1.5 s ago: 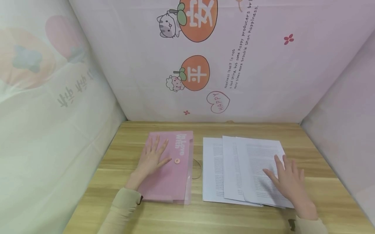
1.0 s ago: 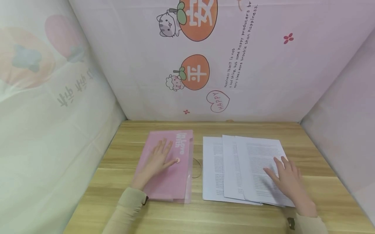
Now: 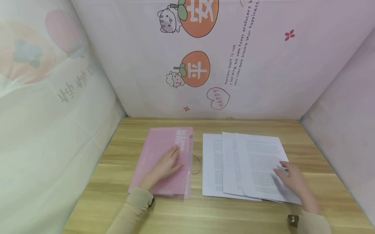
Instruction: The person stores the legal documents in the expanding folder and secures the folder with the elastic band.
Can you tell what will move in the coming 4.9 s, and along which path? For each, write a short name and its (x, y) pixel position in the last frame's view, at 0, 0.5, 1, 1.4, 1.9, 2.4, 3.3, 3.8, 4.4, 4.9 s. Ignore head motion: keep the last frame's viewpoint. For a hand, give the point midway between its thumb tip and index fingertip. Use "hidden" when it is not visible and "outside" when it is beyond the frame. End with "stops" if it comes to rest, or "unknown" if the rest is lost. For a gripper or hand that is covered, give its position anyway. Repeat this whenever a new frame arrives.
right hand: (281, 166) (289, 167) (292, 169) (291, 171) (290, 173) (289, 173) (289, 175) (290, 172) (293, 173) (296, 172)

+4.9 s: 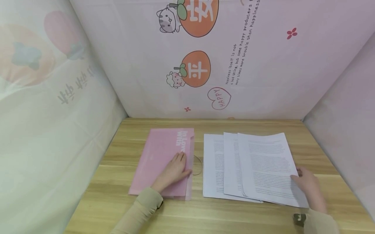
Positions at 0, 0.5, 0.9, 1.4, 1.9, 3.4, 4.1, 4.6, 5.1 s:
white printed document: (269, 168) (268, 166) (268, 165) (266, 163) (264, 158) (249, 155) (242, 154) (233, 152) (220, 151)
left hand: (192, 162) (191, 160) (190, 159) (189, 164) (187, 164) (178, 149) stops

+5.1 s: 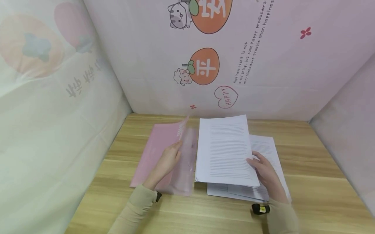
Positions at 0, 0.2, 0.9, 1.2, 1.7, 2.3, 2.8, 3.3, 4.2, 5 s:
white printed document: (225, 150) (219, 150) (205, 153) (202, 153) (199, 153) (196, 155) (196, 155) (193, 155) stops
right hand: (251, 154) (246, 153) (230, 155) (228, 155) (222, 156) (218, 156) (221, 158) (216, 158) (213, 157) (206, 155)

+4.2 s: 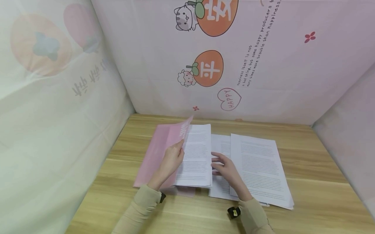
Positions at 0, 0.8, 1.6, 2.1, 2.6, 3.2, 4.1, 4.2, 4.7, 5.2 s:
right hand: (215, 159) (209, 156) (204, 156) (201, 156) (199, 155) (202, 155) (228, 156) (231, 156) (245, 160) (260, 163)

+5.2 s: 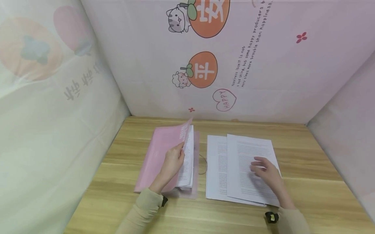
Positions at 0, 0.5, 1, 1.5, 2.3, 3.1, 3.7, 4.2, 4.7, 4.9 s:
right hand: (256, 163) (266, 164) (272, 165) (277, 166) (277, 169) (275, 173) (275, 177) stops

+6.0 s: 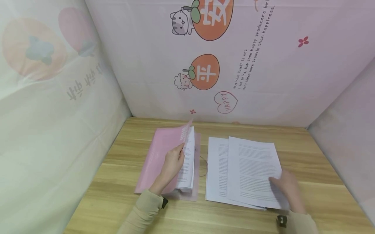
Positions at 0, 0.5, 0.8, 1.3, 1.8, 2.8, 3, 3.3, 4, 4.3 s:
white printed document: (254, 172) (255, 172) (255, 172) (255, 170) (254, 167) (237, 162) (234, 161) (229, 160) (222, 159) (221, 159)
right hand: (279, 175) (286, 170) (286, 171) (286, 171) (284, 171) (264, 163) (261, 163) (258, 162) (250, 160) (250, 159)

